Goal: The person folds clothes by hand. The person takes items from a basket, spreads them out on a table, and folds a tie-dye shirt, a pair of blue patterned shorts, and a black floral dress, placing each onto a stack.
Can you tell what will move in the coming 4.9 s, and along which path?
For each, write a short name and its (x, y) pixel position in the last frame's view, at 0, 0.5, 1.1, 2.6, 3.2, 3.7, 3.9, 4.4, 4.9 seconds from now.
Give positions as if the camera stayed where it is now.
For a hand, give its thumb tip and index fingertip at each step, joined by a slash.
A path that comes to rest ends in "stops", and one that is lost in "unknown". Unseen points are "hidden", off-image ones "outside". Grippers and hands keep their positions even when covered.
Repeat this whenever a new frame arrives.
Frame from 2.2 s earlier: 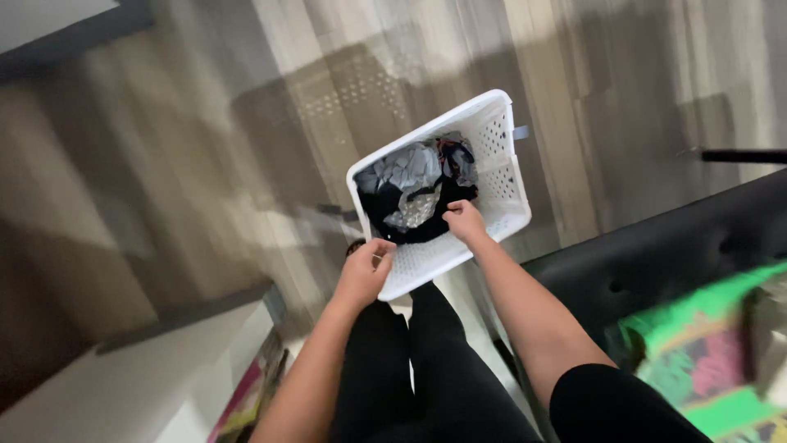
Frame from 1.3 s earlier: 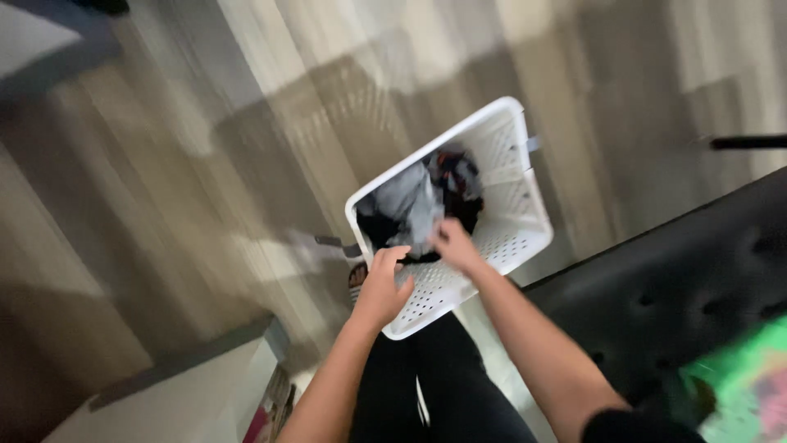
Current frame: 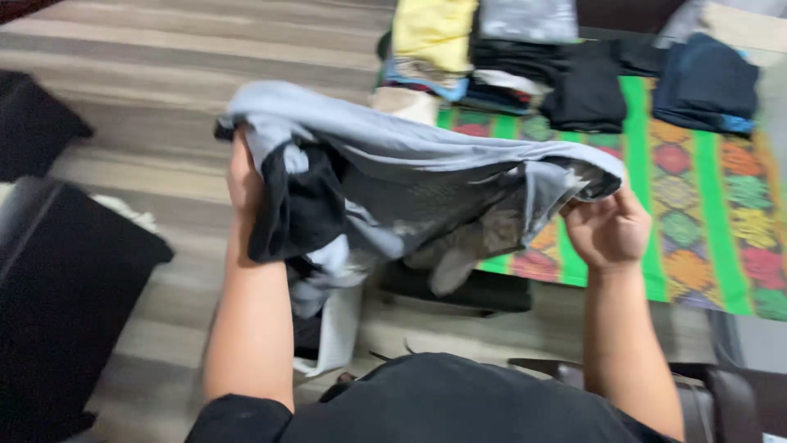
black floral dress with grey inside: (412, 191) (701, 258) (735, 131) (735, 131) (686, 164) (731, 171) (711, 180) (716, 148) (689, 159)
left hand: (254, 124)/(288, 108) (571, 257)/(564, 226) (704, 67)/(692, 52) (655, 178)/(661, 179) (573, 163)/(560, 131) (547, 169)/(556, 159) (573, 168)/(575, 168) (665, 133)/(666, 139) (600, 197)/(604, 131)
right hand: (626, 175)/(593, 159) (701, 220)/(677, 203) (635, 204)/(600, 204) (634, 213)/(637, 190) (677, 221)/(668, 206) (774, 217)/(769, 203) (732, 214)/(750, 205) (604, 209)/(627, 176) (612, 192)/(608, 171)

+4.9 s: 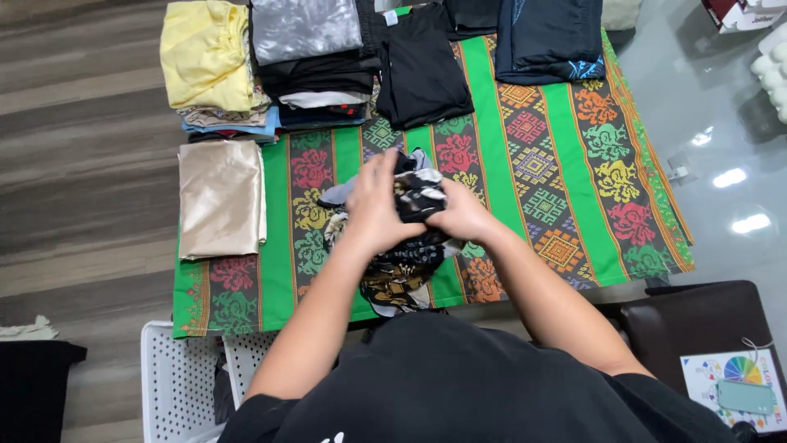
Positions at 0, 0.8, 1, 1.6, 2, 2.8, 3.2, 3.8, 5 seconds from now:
black floral dress with grey inside: (400, 236) (429, 241) (426, 231) (376, 237) (412, 220) (427, 231) (414, 210) (409, 207) (374, 224)
left hand: (413, 229)/(386, 154) (418, 186)/(422, 190) (400, 159)/(420, 167) (314, 163)/(337, 163) (291, 190)/(266, 179) (455, 156)/(447, 153) (383, 76)/(373, 71) (279, 94)/(299, 75) (268, 159)/(272, 162)
right hand: (426, 219)/(420, 190) (456, 219)/(480, 156) (435, 208)/(464, 167) (433, 214)/(430, 211) (605, 144)/(599, 143) (602, 171)/(608, 172) (449, 246)/(453, 207) (557, 135)/(596, 98) (456, 154)/(457, 159)

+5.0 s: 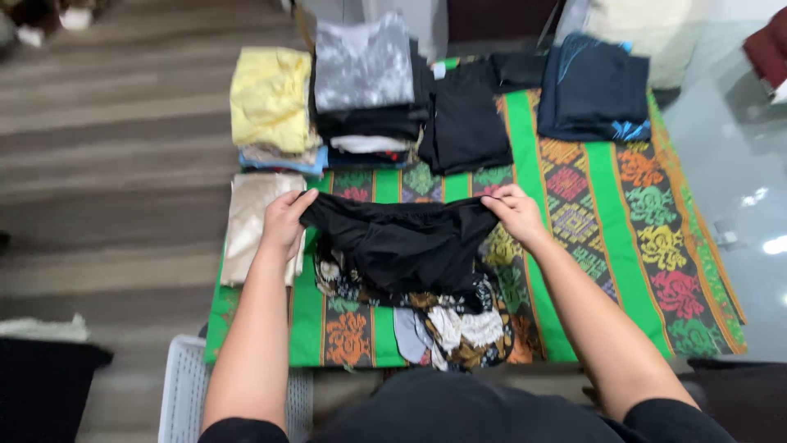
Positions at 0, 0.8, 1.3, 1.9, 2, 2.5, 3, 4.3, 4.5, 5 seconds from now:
black floral dress with grey inside: (406, 265) (424, 237) (431, 212) (431, 253) (443, 260) (443, 251) (440, 254) (458, 173) (454, 195) (461, 288)
left hand: (313, 196)/(316, 199) (226, 58)/(224, 84) (210, 90)/(212, 88) (265, 212)/(256, 202) (264, 249)/(254, 230) (327, 232)/(345, 243) (330, 260)/(327, 266) (147, 46)/(180, 46) (199, 114)/(246, 108) (333, 319)/(337, 320)
right hand: (489, 202)/(490, 207) (597, 172)/(615, 163) (723, 112)/(746, 105) (635, 209)/(634, 211) (655, 223)/(659, 228) (585, 219)/(564, 239) (583, 238)/(576, 245) outside (774, 104)/(757, 112) (614, 310)/(604, 311)

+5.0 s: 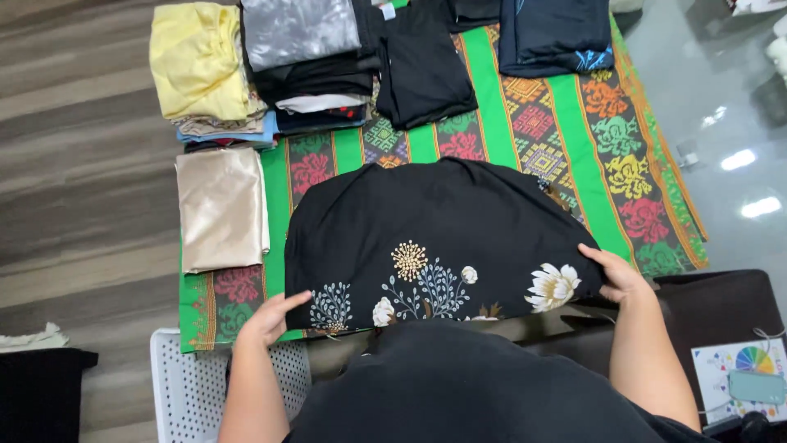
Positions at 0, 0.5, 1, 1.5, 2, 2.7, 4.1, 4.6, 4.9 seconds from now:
black floral dress with grey inside: (430, 246) (431, 243) (405, 62) (427, 177) (428, 215) (426, 221) (450, 205) (425, 216) (418, 214)
left hand: (306, 294)/(312, 293) (286, 239)/(288, 239) outside (231, 193)/(239, 180) (303, 292)/(303, 292) (303, 313)/(296, 313) (512, 206)/(505, 174) (413, 193)/(411, 186) (288, 179)/(271, 193)
right hand: (578, 247)/(570, 249) (560, 223)/(559, 214) outside (642, 145)/(639, 129) (594, 264)/(589, 263) (582, 265)/(595, 263) (554, 136)/(559, 127) (521, 138)/(523, 121) (398, 218)/(395, 197)

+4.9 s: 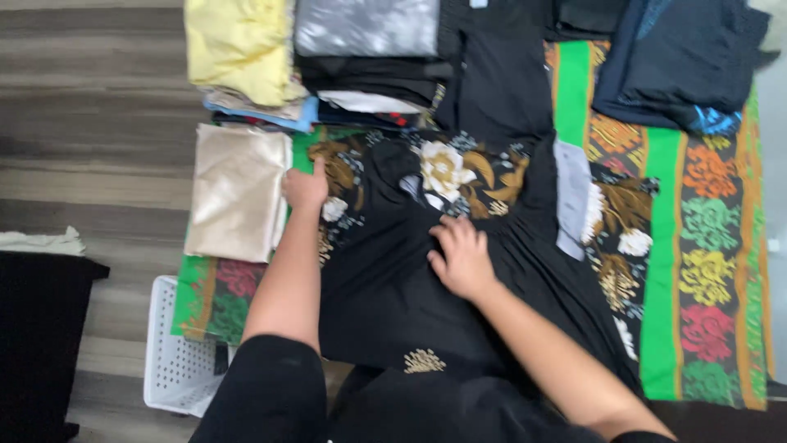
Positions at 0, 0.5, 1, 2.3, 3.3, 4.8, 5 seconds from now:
black floral dress with grey inside: (461, 246) (463, 251) (480, 271) (368, 261) (371, 264) (348, 235) (350, 252)
left hand: (323, 160)/(301, 170) (325, 143)/(308, 134) (409, 268)/(403, 236) (318, 306)/(321, 286) (301, 349)/(289, 336) outside/(131, 42) (72, 191)/(80, 149)
right hand: (436, 254)/(440, 228) (419, 255)/(422, 227) (601, 333)/(669, 333) (350, 363)/(349, 313) (433, 370)/(465, 347) (643, 172)/(589, 144) (659, 330)/(615, 271)

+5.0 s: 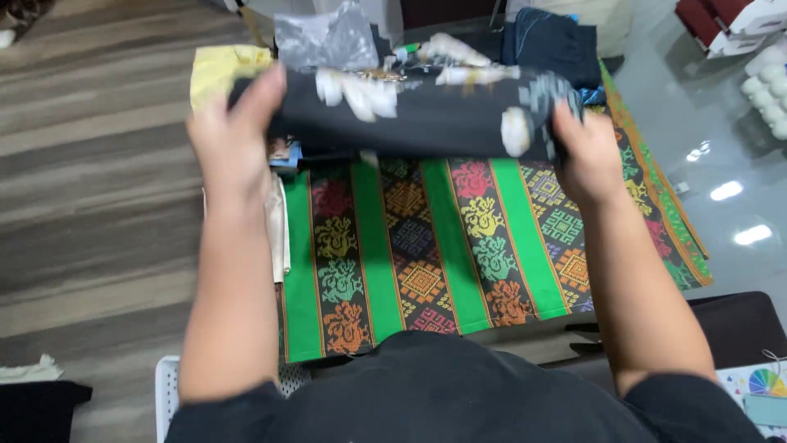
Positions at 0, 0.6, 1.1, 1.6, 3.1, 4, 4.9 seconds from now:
black floral dress with grey inside: (406, 111) (425, 232) (425, 252) (425, 229) (425, 207) (416, 243) (407, 202)
left hand: (275, 89)/(268, 79) (363, 310)/(366, 299) (359, 356)/(356, 332) (360, 282)/(351, 270) (380, 196)/(375, 204) (356, 310)/(359, 287) (347, 226)/(324, 226)
right hand: (557, 111)/(532, 102) (504, 291)/(502, 285) (515, 322)/(517, 327) (529, 236)/(512, 246) (469, 202)/(482, 174) (488, 316)/(479, 288) (452, 196)/(474, 173)

